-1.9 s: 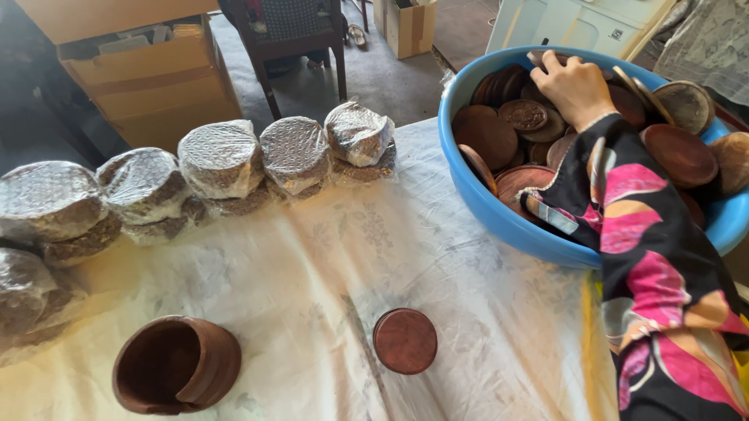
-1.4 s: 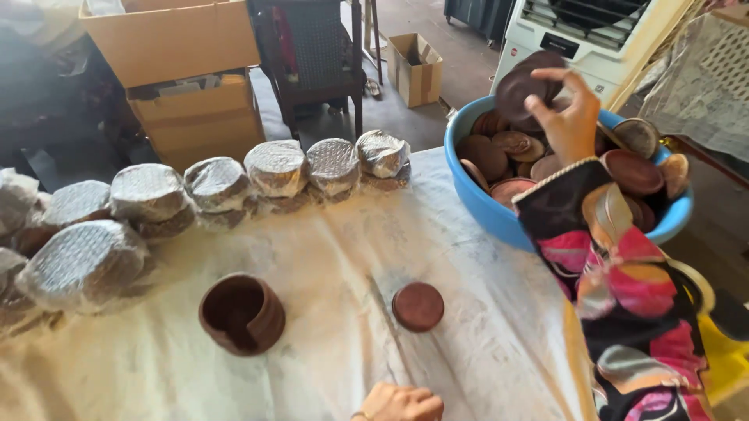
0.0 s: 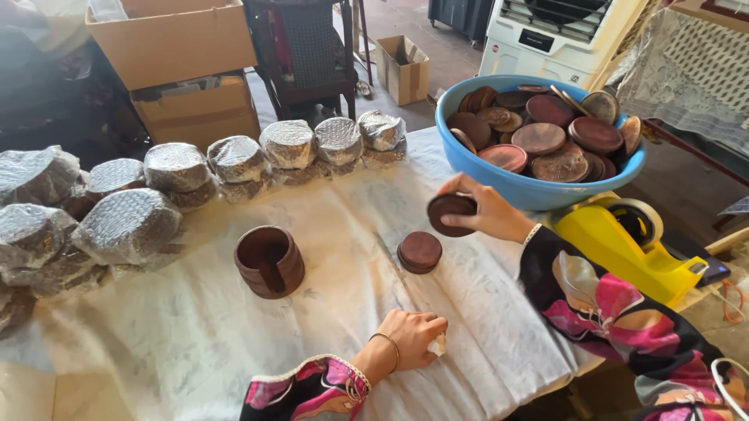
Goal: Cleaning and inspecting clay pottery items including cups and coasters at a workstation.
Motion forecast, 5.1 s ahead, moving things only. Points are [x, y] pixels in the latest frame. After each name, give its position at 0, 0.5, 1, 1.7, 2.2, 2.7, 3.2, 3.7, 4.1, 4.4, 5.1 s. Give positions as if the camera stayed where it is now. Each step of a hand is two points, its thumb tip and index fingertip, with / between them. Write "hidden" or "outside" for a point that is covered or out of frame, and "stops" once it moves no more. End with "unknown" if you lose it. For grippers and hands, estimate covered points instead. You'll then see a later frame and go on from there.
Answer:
dark brown coaster with ring pattern: [452, 214] [420, 235] [416, 238] [410, 249] [416, 243] [422, 236] [428, 235] [441, 216] [441, 212] [435, 214] [430, 241]
stack of brown coasters: [419, 251] [419, 251] [419, 251] [411, 261] [413, 259] [423, 256] [438, 248] [448, 230] [445, 225] [430, 227] [426, 241]
small white cloth: [440, 343] [437, 343] [437, 343] [439, 345] [441, 346] [409, 291] [417, 281] [431, 256] [433, 340] outside [378, 273]
left hand: [431, 353]/[438, 334] [431, 353]/[438, 333] [430, 353]/[438, 332] [433, 354]/[438, 336] [436, 355]/[440, 336] [413, 293]/[402, 262] [422, 285]/[405, 259] [438, 258]/[420, 247] [428, 345]/[418, 288] outside/[410, 403] [375, 268]/[379, 220]
right hand: [444, 222]/[440, 198] [417, 232]/[405, 215] [411, 263]/[394, 218] [419, 271]/[395, 246] [420, 276]/[392, 227] [441, 277]/[425, 208] [439, 266]/[439, 216] [452, 249]/[454, 201] [450, 241]/[455, 196] [448, 239]/[453, 196] [398, 236]/[347, 237]

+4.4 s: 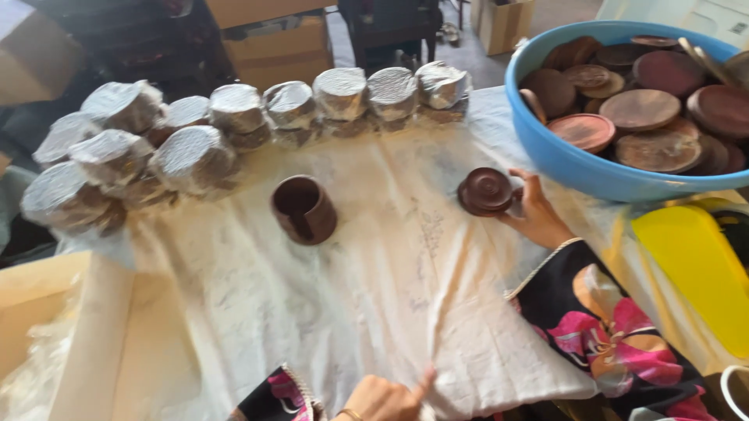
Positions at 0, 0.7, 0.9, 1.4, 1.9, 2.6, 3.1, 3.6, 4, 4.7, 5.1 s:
dark brown coaster with ring pattern: [487, 187] [453, 215] [453, 215] [453, 215] [453, 215] [453, 215] [453, 215] [461, 201] [359, 249] [374, 255] [367, 248]
small white cloth: [426, 413] [402, 237] [396, 208] [447, 196] [523, 191] [393, 217] [509, 179] [496, 198] [416, 257] [397, 224] [389, 224]
brown slotted cup-shaped coaster holder: [303, 209] [303, 209] [303, 209] [302, 194] [321, 202] [331, 216] stops
left hand: [401, 401]/[425, 366] [400, 232]/[407, 184] [401, 220]/[382, 181] [327, 203]/[302, 189] [349, 211]/[337, 206] [412, 246]/[407, 236] [402, 235]/[390, 213] [390, 223]/[380, 206] [359, 212]/[391, 201] [368, 213]/[403, 199] [390, 218]/[401, 200]
right hand: [499, 216]/[514, 171] [428, 204]/[379, 196] [393, 216]/[383, 200] [464, 190]/[465, 183] [542, 173]/[535, 181] [419, 218]/[412, 218] [505, 178]/[516, 155] [478, 186]/[493, 174] [394, 253]/[394, 233] [392, 252]/[382, 227] [395, 250]/[385, 227]

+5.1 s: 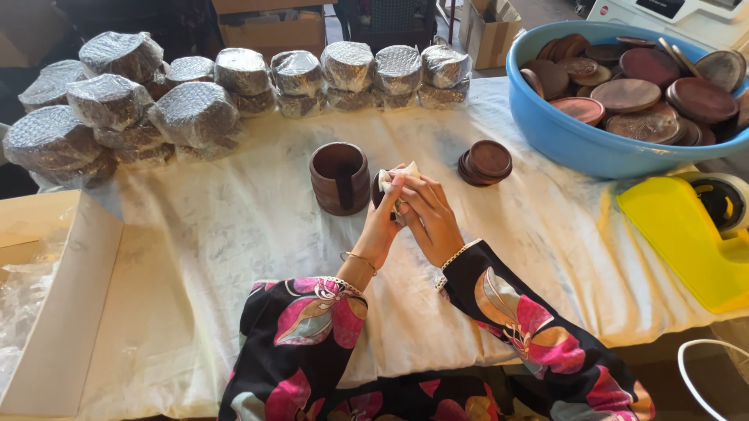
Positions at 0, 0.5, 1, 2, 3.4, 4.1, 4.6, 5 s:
dark brown coaster with ring pattern: [382, 193] [380, 193] [378, 194] [389, 194] [394, 202] [399, 207] [408, 210] [417, 212]
small white cloth: [398, 180] [399, 187] [396, 192] [403, 199] [402, 181] [433, 212] [379, 202] [407, 174]
left hand: [395, 180]/[402, 168] [392, 182]/[402, 173] [392, 181]/[402, 174] [373, 174]/[404, 160] [384, 185]/[402, 165] [396, 189]/[410, 172] [354, 181]/[404, 172] [421, 229]/[404, 178]
right hand: [403, 206]/[394, 183] [400, 210]/[393, 187] [398, 211]/[393, 187] [405, 207]/[409, 176] [410, 199]/[403, 178] [419, 199]/[411, 205] [397, 214]/[389, 187] [432, 183]/[406, 172]

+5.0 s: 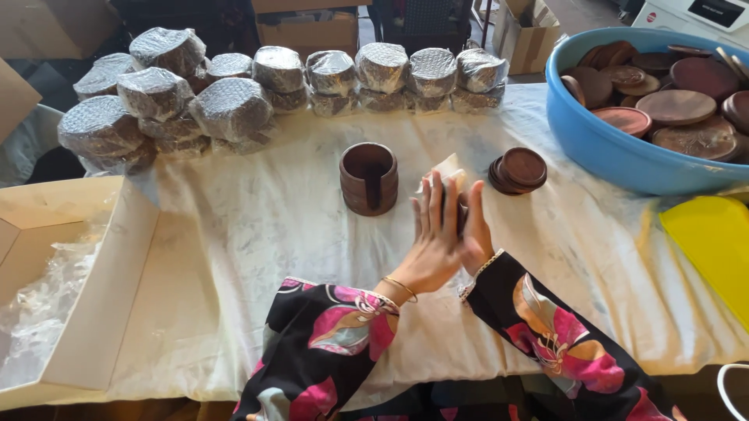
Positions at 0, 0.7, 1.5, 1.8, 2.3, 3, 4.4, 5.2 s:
dark brown coaster with ring pattern: [460, 213] [449, 205] [450, 207] [452, 207] [452, 210] [413, 204] [438, 206] [446, 213]
small white cloth: [447, 175] [466, 193] [457, 177] [464, 180] [470, 179] [451, 207] [453, 197] [451, 185]
left hand: [460, 230]/[445, 179] [478, 245]/[446, 171] [464, 230]/[442, 168] [466, 236]/[446, 170] [466, 236]/[457, 177] [473, 254]/[440, 172] [461, 237]/[446, 171] [460, 239]/[434, 171]
right hand: [472, 186]/[445, 174] [458, 191]/[446, 186] [486, 179]/[443, 181] [449, 199]/[441, 189] [474, 184]/[448, 193] [446, 202]/[431, 190] [450, 198]/[441, 190] [444, 202]/[435, 194]

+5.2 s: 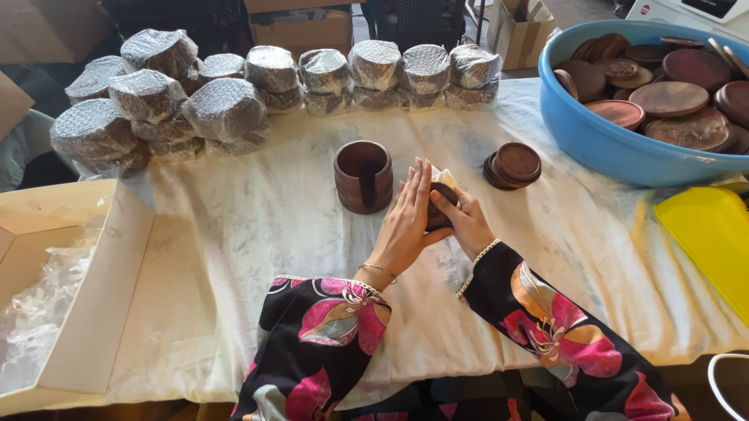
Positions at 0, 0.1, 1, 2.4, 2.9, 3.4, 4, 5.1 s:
dark brown coaster with ring pattern: [439, 206] [439, 204] [441, 203] [450, 199] [355, 157] hidden hidden hidden
plain brown round coaster: [517, 161] [517, 161] [517, 161] [517, 161] [517, 161] [517, 161] [509, 158] [419, 201]
small white cloth: [444, 178] [447, 177] [455, 189] [450, 177] [447, 206] [448, 200] [500, 173] [432, 178]
left hand: [453, 231]/[426, 163] [456, 232]/[426, 159] [456, 231]/[440, 166] [444, 222]/[456, 196] [335, 151]/[330, 148] [339, 154]/[335, 145] [359, 155]/[348, 140] [380, 179]/[405, 174]
right hand: [437, 195]/[427, 187] [437, 192]/[431, 186] [468, 174]/[436, 181] [464, 172]/[450, 180] [457, 176]/[440, 195] [455, 172]/[442, 184] [502, 181]/[512, 153] [426, 206]/[433, 207]

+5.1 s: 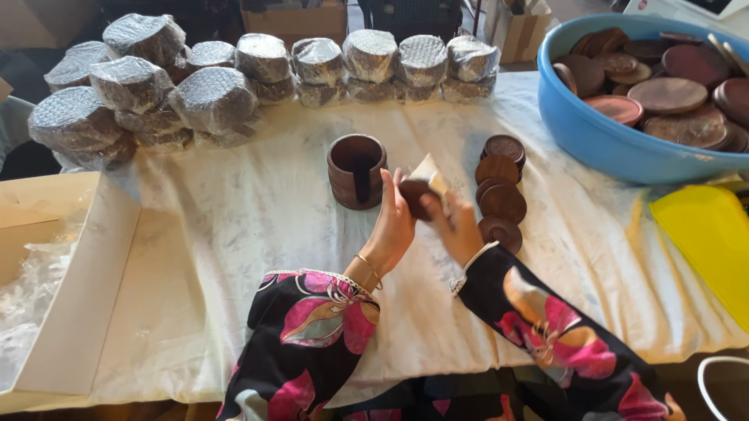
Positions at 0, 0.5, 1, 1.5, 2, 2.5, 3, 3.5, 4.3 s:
plain brown round coaster: [418, 198] [415, 192] [437, 194] [440, 194] [441, 195] [436, 199] [434, 198] [438, 195] [439, 187]
small white cloth: [431, 174] [448, 195] [449, 176] [433, 211] [450, 228] [444, 234] [442, 175] [447, 235] [451, 223]
left hand: [378, 176]/[403, 170] [422, 189]/[426, 167] [466, 233]/[411, 158] [454, 222]/[432, 164] [453, 223]/[434, 165] [460, 229]/[433, 161] [443, 227]/[425, 162] [458, 230]/[427, 161] [447, 223]/[421, 157]
right hand: [425, 202]/[432, 203] [468, 172]/[444, 179] [446, 179]/[432, 187] [449, 184]/[432, 207] [448, 182]/[437, 176] [451, 180]/[426, 201] [438, 189]/[426, 176] [447, 181]/[432, 202] [458, 175]/[437, 189]

